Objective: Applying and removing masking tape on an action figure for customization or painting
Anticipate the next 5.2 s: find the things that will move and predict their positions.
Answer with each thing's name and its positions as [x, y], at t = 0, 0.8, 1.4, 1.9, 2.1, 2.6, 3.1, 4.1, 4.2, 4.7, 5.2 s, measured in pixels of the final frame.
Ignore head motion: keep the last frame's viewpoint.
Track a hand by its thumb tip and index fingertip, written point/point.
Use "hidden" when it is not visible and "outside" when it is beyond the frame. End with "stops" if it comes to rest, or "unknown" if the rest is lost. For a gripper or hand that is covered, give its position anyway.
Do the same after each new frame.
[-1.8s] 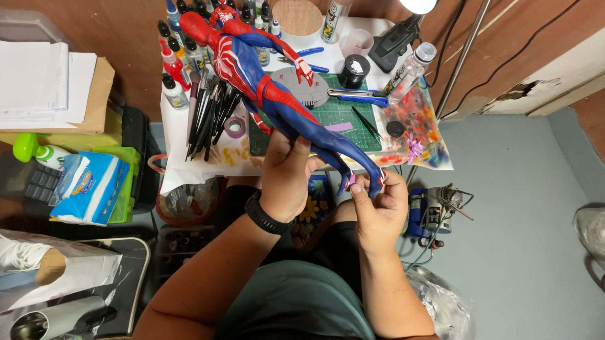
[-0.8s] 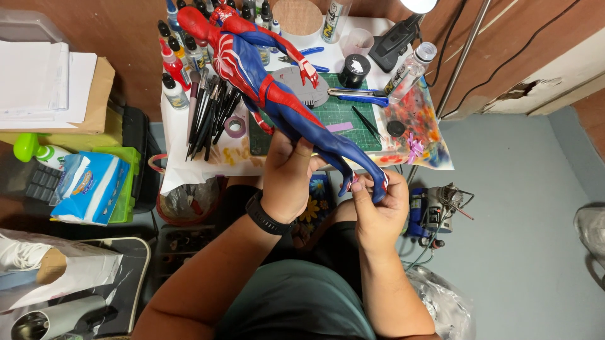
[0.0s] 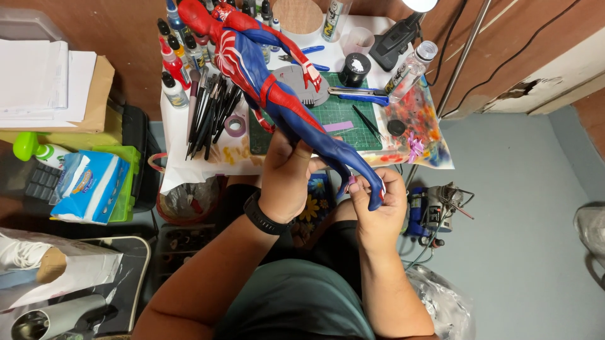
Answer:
large Spider-Man action figure: [274, 94] [290, 100] [276, 89] [281, 89] [288, 93] [297, 101] [306, 113] [314, 125] [314, 125] [292, 104] [287, 102]
left hand: [310, 136]/[311, 116] [319, 142]/[322, 132] [300, 132]/[309, 119] [305, 132]/[312, 119] [307, 137]/[311, 124] [310, 142]/[310, 123] [324, 145]/[321, 125] [325, 153]/[327, 136] [323, 153]/[324, 135] [310, 143]/[309, 126] [306, 144]/[305, 125]
right hand: [354, 181]/[374, 174] [359, 174]/[364, 169] [348, 193]/[346, 191] [346, 192]/[345, 196] [347, 189]/[349, 198] [350, 178]/[347, 192] [347, 181]/[344, 193] [343, 182]/[348, 203] [345, 181]/[348, 203] [351, 187]/[350, 198] [348, 187]/[348, 193]

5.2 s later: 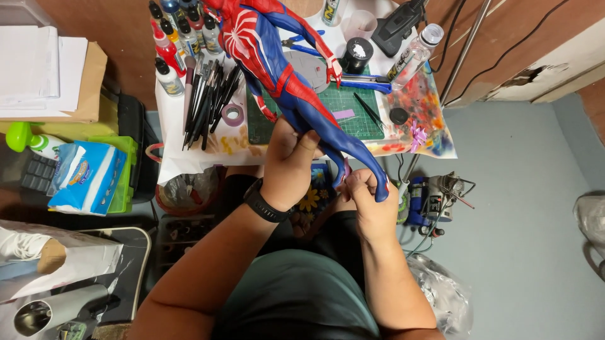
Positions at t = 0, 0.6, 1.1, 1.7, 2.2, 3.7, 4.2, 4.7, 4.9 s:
large Spider-Man action figure: [286, 89] [282, 85] [279, 82] [279, 82] [280, 84] [281, 101] [191, 129] stops
left hand: [307, 132]/[306, 113] [310, 129]/[308, 111] [309, 126]/[311, 109] [308, 123]/[313, 113] [309, 125]/[316, 116] [305, 148]/[306, 132] [219, 165]/[213, 138] [219, 172]/[220, 158] [218, 169]/[219, 161]
right hand: [350, 177]/[350, 183] [349, 175]/[347, 181] [348, 175]/[348, 180] [351, 178]/[350, 186] [359, 177]/[363, 164] [356, 169]/[355, 159] [333, 114]/[332, 110] [355, 111]/[354, 109] [355, 111]/[356, 110]

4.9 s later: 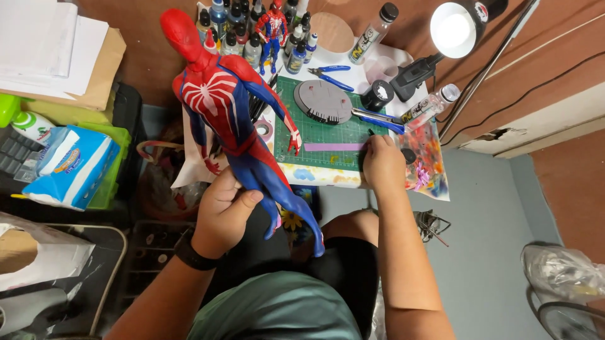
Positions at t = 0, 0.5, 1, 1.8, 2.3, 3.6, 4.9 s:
large Spider-Man action figure: [242, 148] [256, 151] [260, 147] [274, 145] [271, 144] [272, 148] [272, 150]
left hand: [259, 188]/[261, 180] [276, 194]/[280, 186] [277, 194]/[282, 184] [292, 194]/[291, 193] [284, 190]/[289, 183] [286, 196]/[290, 190] [283, 193]/[283, 191]

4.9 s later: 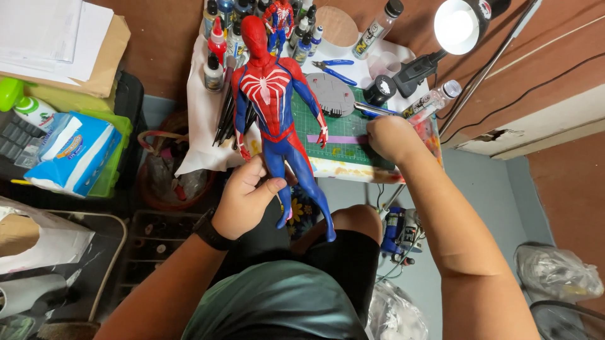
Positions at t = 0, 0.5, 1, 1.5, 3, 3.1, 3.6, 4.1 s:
large Spider-Man action figure: [279, 138] [275, 138] [276, 139] [272, 140] [283, 144] [282, 145] [292, 136] [317, 107]
small piece of purple masking tape: hidden hidden hidden hidden hidden hidden [380, 158] [381, 230]
left hand: [288, 180]/[288, 179] [282, 178]/[284, 177] [286, 182]/[287, 177] [283, 181]/[285, 179] [289, 191]/[291, 186] [291, 191]/[293, 186] [302, 183]/[305, 169] [334, 156]/[341, 153]
right hand: [372, 138]/[372, 136] [367, 145]/[373, 139] [373, 139]/[374, 137] [366, 142]/[370, 136] [372, 140]/[376, 138] [374, 140]/[377, 140] [386, 163]/[383, 163] [384, 233]/[383, 237]

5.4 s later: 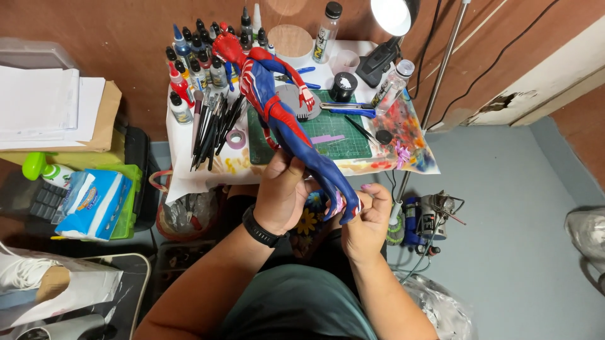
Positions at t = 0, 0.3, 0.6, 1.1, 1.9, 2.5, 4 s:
large Spider-Man action figure: [278, 115] [272, 121] [259, 130] [260, 214] [284, 293] [277, 270] [282, 260]
small piece of purple masking tape: [367, 188] [366, 185] [363, 173] [360, 166] [352, 166] [332, 159] [336, 200]
left hand: [303, 154]/[309, 147] [300, 150]/[307, 142] [293, 155]/[297, 143] [306, 206]/[307, 183] [294, 230]/[307, 219] [322, 199]/[327, 224] [334, 208]/[331, 205]
right hand: [343, 205]/[368, 190] [359, 200]/[373, 185] [339, 207]/[365, 182] [341, 204]/[360, 175] [347, 212]/[353, 171] [338, 209]/[341, 165] [344, 202]/[350, 207]

